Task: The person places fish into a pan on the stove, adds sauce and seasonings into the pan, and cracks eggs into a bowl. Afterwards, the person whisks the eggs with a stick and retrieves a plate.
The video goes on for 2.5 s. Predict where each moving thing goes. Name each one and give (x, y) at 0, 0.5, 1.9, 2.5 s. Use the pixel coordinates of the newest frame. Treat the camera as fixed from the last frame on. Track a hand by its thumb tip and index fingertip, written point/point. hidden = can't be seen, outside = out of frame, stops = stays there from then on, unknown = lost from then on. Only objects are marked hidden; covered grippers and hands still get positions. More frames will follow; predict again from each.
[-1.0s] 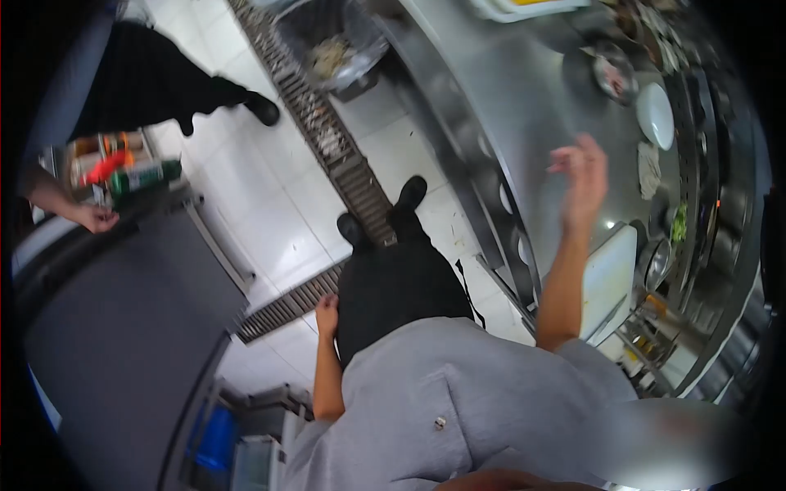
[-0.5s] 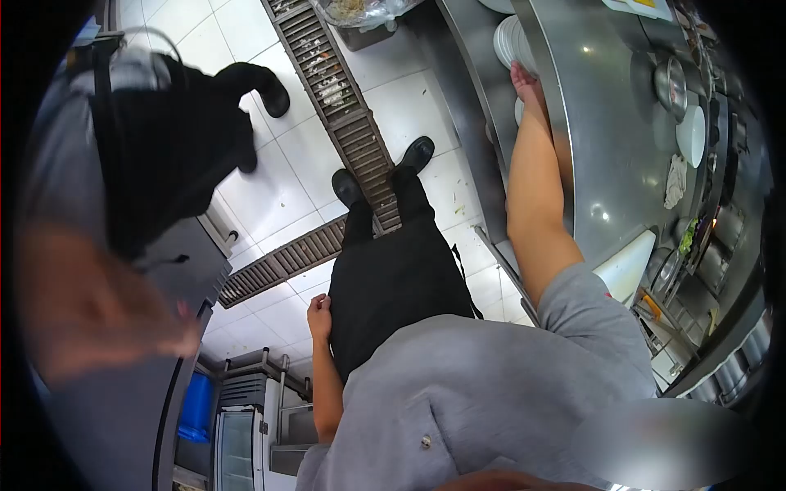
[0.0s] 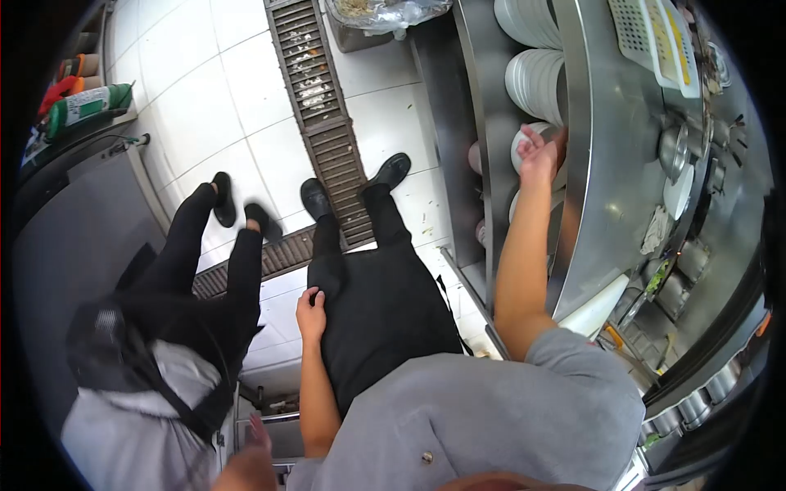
white ceramic bowl: (536, 17) (536, 17) (424, 134) (689, 256)
left hand: (320, 293)/(316, 289) (336, 294)/(332, 292) (302, 294)/(302, 295) (318, 235)/(312, 233)
right hand: (554, 127)/(540, 121) (537, 12)/(559, 9) (448, 201)/(455, 198) (689, 267)/(685, 266)

